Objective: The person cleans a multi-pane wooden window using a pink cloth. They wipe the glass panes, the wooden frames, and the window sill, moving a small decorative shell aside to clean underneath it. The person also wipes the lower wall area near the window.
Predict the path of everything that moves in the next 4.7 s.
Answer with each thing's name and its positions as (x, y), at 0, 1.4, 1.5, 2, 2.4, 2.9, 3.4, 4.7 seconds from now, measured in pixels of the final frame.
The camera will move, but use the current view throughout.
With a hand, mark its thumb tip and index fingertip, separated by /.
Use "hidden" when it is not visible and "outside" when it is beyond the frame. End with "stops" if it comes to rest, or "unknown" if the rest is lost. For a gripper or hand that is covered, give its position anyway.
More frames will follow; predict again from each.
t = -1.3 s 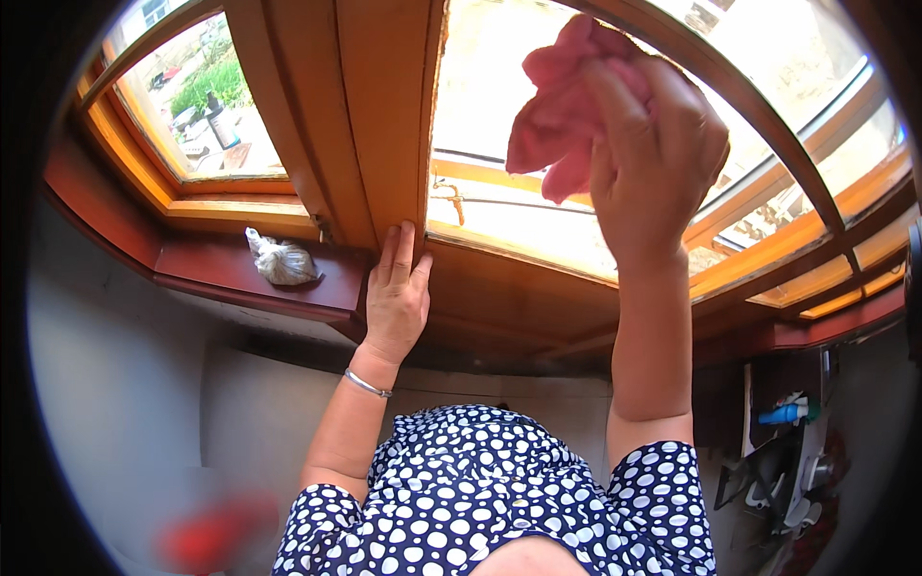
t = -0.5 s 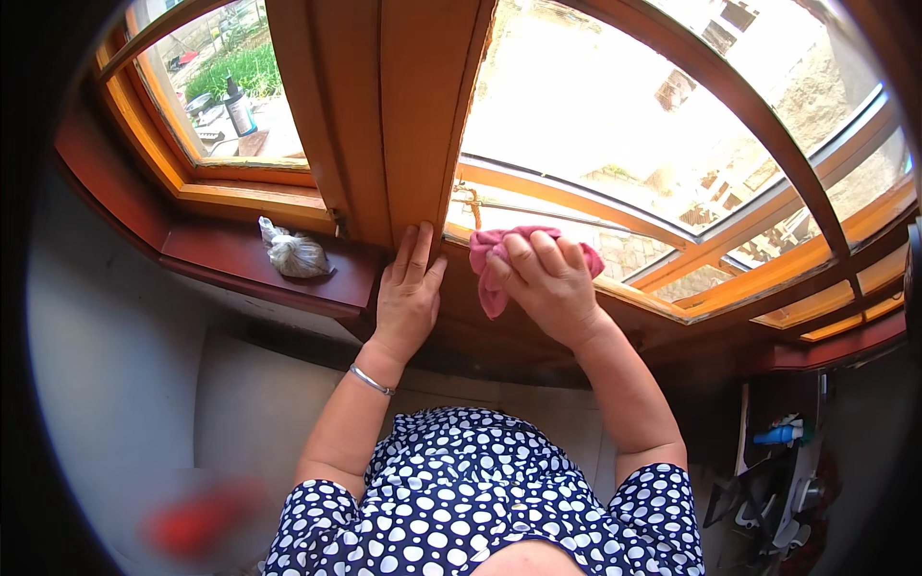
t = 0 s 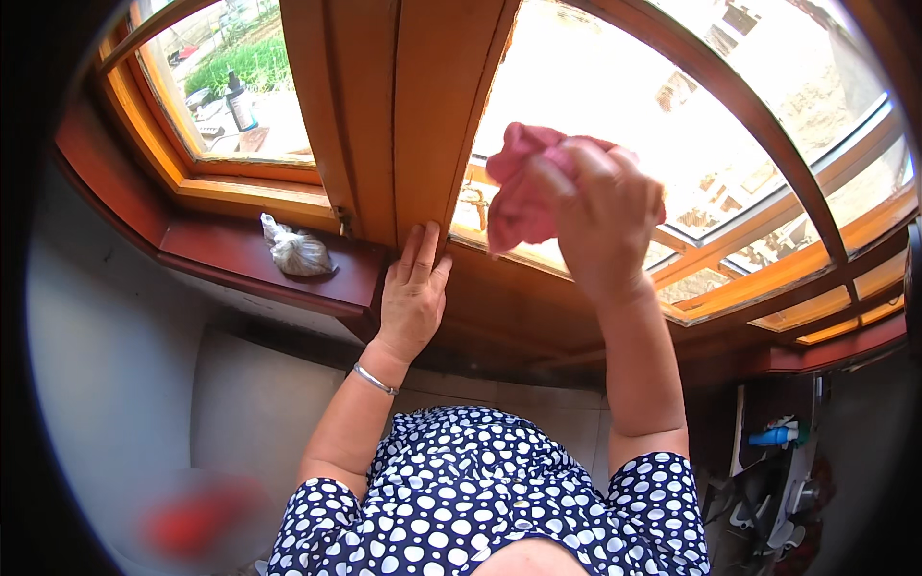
pink cloth: (536, 180) (485, 179) (483, 189) (476, 258) (546, 284) (660, 330) (583, 308) (658, 362)
left hand: (438, 279)/(446, 257) outside/(372, 562) outside/(371, 560) outside/(458, 557) (431, 281)/(426, 260) (414, 290)/(420, 264) (414, 294)/(425, 277) (499, 321)/(513, 301)
right hand: (544, 191)/(533, 166) (493, 187)/(477, 173) (488, 199)/(473, 185) (467, 271)/(456, 256) (539, 292)/(538, 278) (664, 330)/(668, 317) (587, 309)/(592, 292) (660, 362)/(695, 341)

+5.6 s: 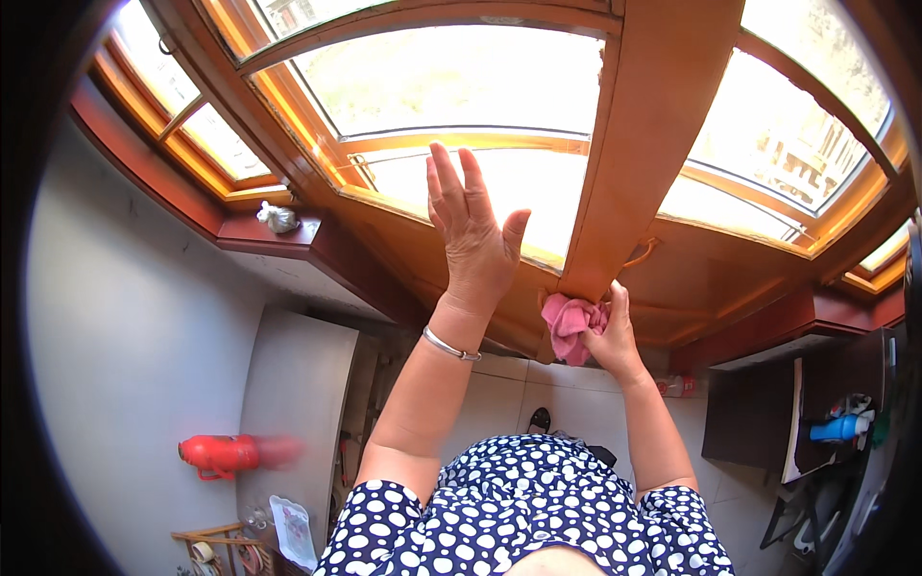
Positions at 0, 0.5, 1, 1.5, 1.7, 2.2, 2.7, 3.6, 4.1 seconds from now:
pink cloth: (572, 324) (524, 424) (469, 424) (284, 355) (174, 316) (305, 404) (196, 342) (271, 358) (247, 348)
wooden door with glass panes: (432, 228) (433, 292) (298, 426) (291, 399) (282, 391) (274, 364) (292, 341) (296, 316) (303, 313)
left hand: (536, 213)/(465, 146) (463, 411)/(365, 291) outside/(175, 469) (214, 472)/(180, 453) (208, 464)/(175, 444) (215, 475)/(183, 445) (214, 483)/(188, 453) (223, 493)/(193, 471) (223, 498)/(194, 480)
right hand: (582, 322)/(603, 276) (534, 420)/(541, 376) (495, 422)/(476, 400) (299, 356)/(277, 313) (198, 308)/(162, 277) (313, 414)/(301, 403) (207, 352)/(188, 336) (281, 373)/(258, 366) (265, 364)/(240, 357)

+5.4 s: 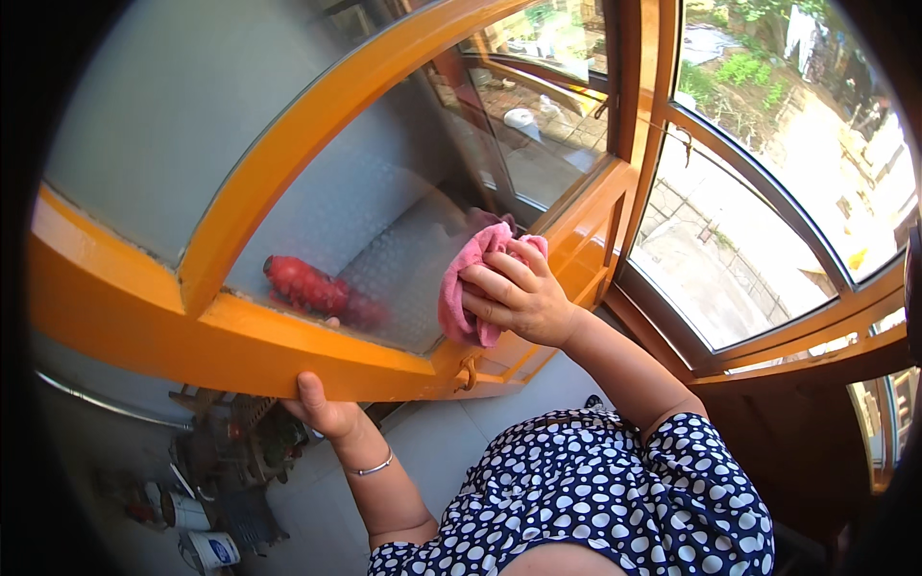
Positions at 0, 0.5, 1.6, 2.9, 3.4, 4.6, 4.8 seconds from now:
pink cloth: (478, 281) (524, 79) (479, 289) (587, 166) (595, 153) (398, 181) (405, 301)
wooden door with glass panes: (545, 245) (542, 236) (540, 243) (532, 254) (535, 249) (540, 243) (523, 255)
left hand: (300, 374)/(277, 320) (273, 376)/(271, 325) (270, 386)/(259, 342) (263, 408)/(261, 357) (260, 412)/(265, 359) (285, 404)/(267, 355) (287, 392)/(266, 341)
right hand: (489, 309)/(464, 297) (533, 74)/(532, 30) (479, 323)/(461, 300) (584, 167)/(587, 133) (591, 156)/(590, 125) (378, 264)/(345, 224) (412, 359)/(372, 333)

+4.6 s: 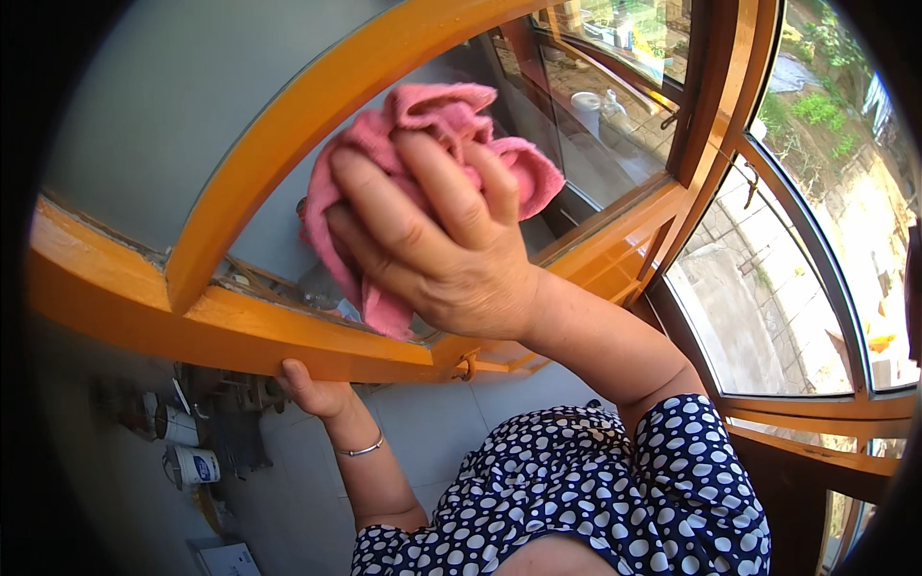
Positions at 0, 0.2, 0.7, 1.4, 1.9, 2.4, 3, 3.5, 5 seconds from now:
pink cloth: (418, 173) (414, 288) (460, 228) (470, 252) (463, 239) (467, 246) (464, 281) (317, 219) (648, 211)
wooden door with glass panes: (569, 252) (548, 263) (531, 268) (492, 279) (483, 281) (481, 284) (492, 273) (479, 277) (545, 248)
left hand: (278, 366)/(271, 311) (282, 355)/(272, 298) (285, 338)/(277, 280) (291, 312)/(285, 260) (294, 302)/(299, 259) (300, 301)/(292, 258) (299, 290)/(294, 250) (292, 292)/(282, 245) (260, 310)/(275, 260)
right hand: (383, 257)/(350, 215) (410, 346)/(373, 315) (458, 257)/(432, 235) (469, 264)/(441, 239) (469, 249)/(441, 219) (468, 252)/(449, 225) (467, 275)/(447, 249) (326, 246)/(288, 228) (649, 221)/(647, 193)

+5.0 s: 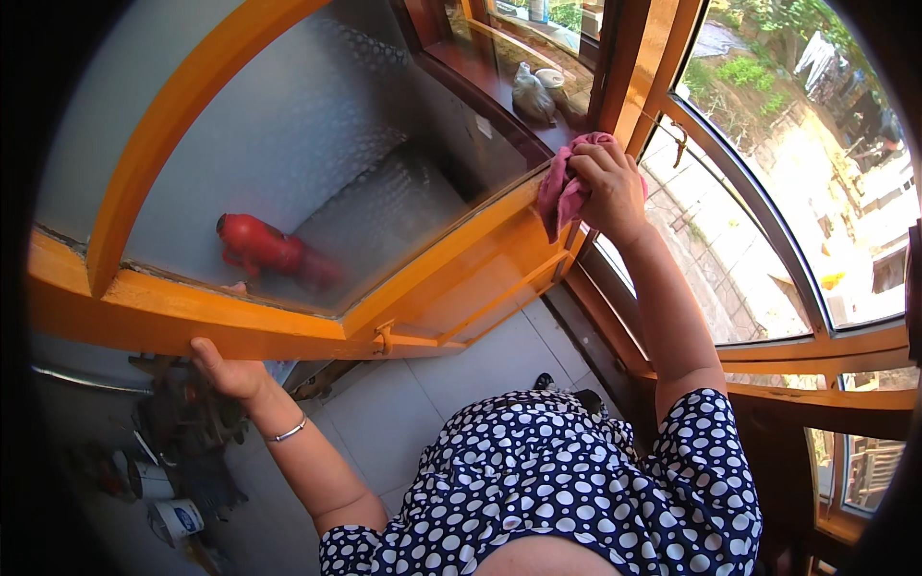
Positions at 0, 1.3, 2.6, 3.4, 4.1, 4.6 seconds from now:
pink cloth: (573, 180) (445, 304) (707, 480) (692, 517) (532, 305) (527, 227)
wooden door with glass panes: (468, 230) (444, 282) (649, 387) (705, 301) (700, 264) (700, 264)
left hand: (190, 343)/(198, 286) (243, 363)/(216, 310) (654, 531)/(676, 552) (747, 503)/(770, 496) (528, 335)/(543, 285) (525, 236)/(532, 204)
right hand: (575, 190)/(571, 162) (446, 315)/(437, 296) (715, 474)/(748, 453) (704, 505)/(734, 468) (519, 322)/(532, 286) (557, 140)/(561, 109)

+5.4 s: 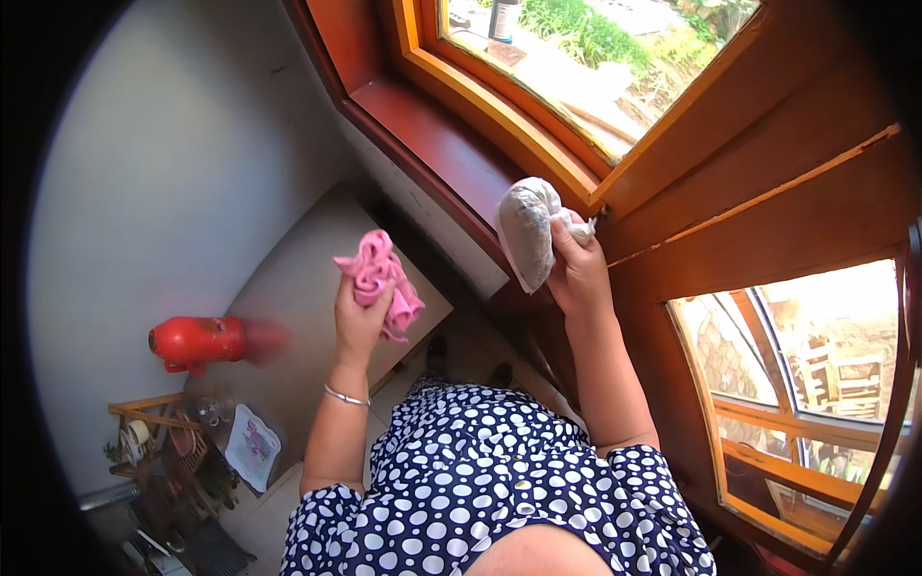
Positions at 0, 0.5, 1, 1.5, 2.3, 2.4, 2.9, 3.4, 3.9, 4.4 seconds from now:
pink cloth: (380, 281) (363, 75) (391, 84) (433, 128) (450, 164) (422, 139) (374, 103) (412, 134) (480, 209) (454, 181)
small knotted plastic bag: (533, 230) (542, 253) (566, 269) (574, 270) (587, 304) (578, 301) (562, 292) (566, 300) stops
left hand: (391, 285)/(372, 256) (370, 78)/(362, 50) (424, 84)/(410, 62) (476, 137)/(466, 122) (487, 180)/(487, 154) (457, 148)/(453, 126) (409, 96)/(399, 82) (451, 139)/(447, 118) (516, 231)/(526, 202) (482, 198)/(488, 171)
right hand: (554, 217)/(546, 207) (548, 251)/(559, 245) (573, 275)/(585, 268) (585, 275)/(596, 262) (597, 313)/(606, 300) (589, 306)/(600, 291) (578, 301)/(584, 285) (588, 304)/(588, 290) stops

